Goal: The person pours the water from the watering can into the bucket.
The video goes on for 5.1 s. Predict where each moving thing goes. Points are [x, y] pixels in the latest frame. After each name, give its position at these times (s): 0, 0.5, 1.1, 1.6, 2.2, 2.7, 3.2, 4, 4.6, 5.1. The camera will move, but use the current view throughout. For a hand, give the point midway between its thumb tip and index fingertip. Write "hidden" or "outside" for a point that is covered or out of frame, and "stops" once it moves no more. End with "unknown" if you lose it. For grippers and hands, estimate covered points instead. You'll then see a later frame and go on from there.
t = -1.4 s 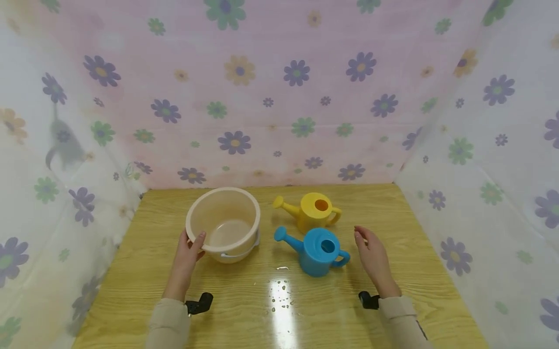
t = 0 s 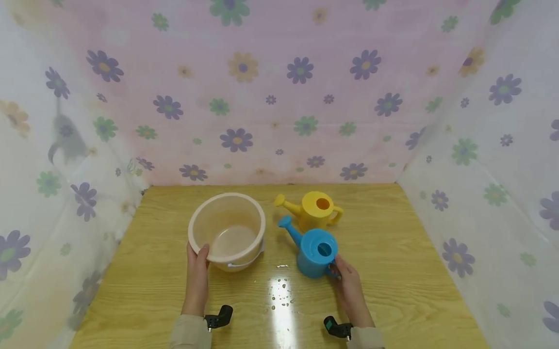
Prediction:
blue watering can: [316, 253] [321, 244] [324, 227] [305, 230] [307, 236] [309, 234] [309, 229] [309, 225] [306, 228] [305, 227]
right hand: [341, 264] [353, 253] [352, 236] [335, 239] [335, 242] [337, 235] [332, 227] [329, 219] [323, 221] [320, 219]

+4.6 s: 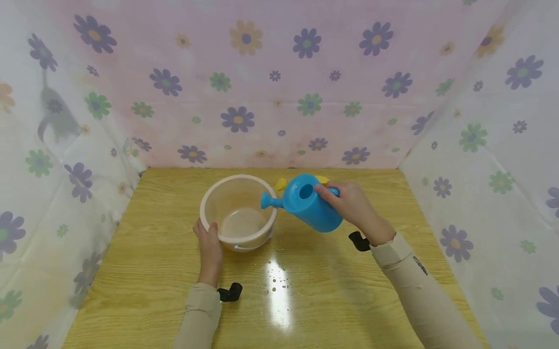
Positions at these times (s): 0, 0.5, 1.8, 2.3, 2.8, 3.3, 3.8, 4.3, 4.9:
right hand: [329, 197] [326, 195] [326, 189] [324, 188] [324, 187] [320, 187] stops

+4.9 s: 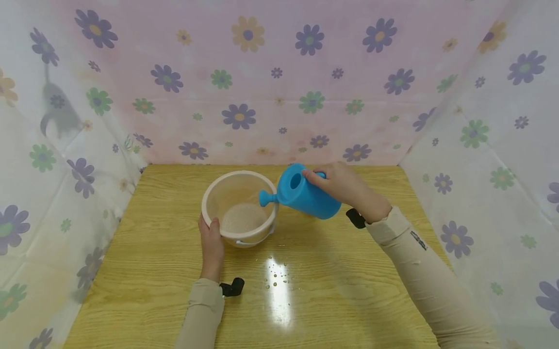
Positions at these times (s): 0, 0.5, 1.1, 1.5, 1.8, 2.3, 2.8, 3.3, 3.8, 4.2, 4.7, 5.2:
right hand: [318, 182] [316, 183] [317, 183] [313, 184] [310, 183] [304, 179] [306, 181] [305, 180] [308, 182] [306, 181] [308, 183] [303, 183]

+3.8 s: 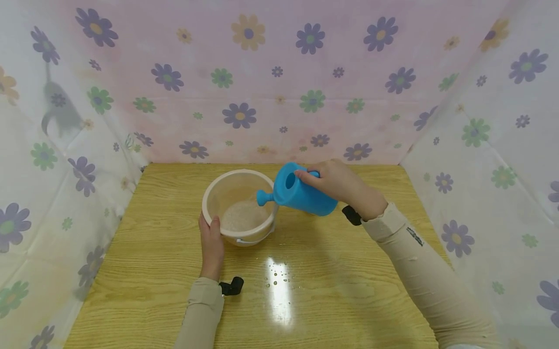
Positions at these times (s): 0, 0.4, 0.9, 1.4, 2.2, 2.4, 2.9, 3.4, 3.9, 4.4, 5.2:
right hand: [308, 181] [306, 180] [309, 182] [304, 182] [298, 175] [297, 175] [295, 178] [295, 176] [295, 174] [292, 173] [289, 181]

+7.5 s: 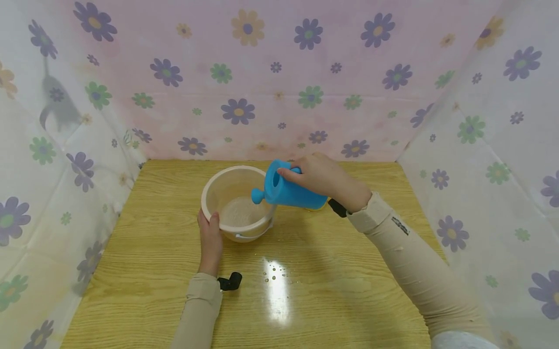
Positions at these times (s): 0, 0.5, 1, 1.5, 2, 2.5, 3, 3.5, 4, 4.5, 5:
blue watering can: [294, 187] [298, 187] [314, 193] [317, 205] [313, 208] [322, 215] [320, 222] stops
right hand: [286, 173] [306, 178] [332, 190] [343, 206] [336, 221] [349, 226] [347, 223] [345, 219] [347, 218] [351, 196] [342, 186]

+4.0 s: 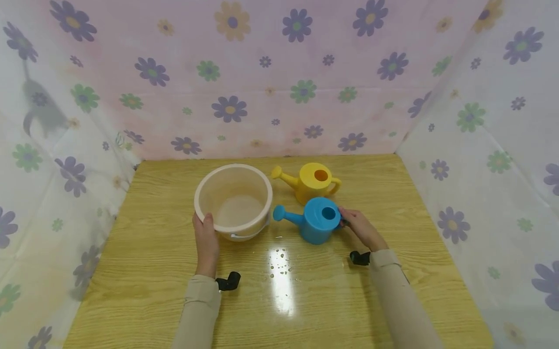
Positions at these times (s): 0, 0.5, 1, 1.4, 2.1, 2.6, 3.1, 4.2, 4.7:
yellow watering can: [314, 182] [314, 182] [311, 181] [317, 183] [332, 189] [339, 193] [358, 202] [352, 184] [324, 194]
right hand: [345, 217] [349, 194] [339, 184] [342, 199] [351, 205] [363, 214] [383, 219] [387, 205] [370, 212]

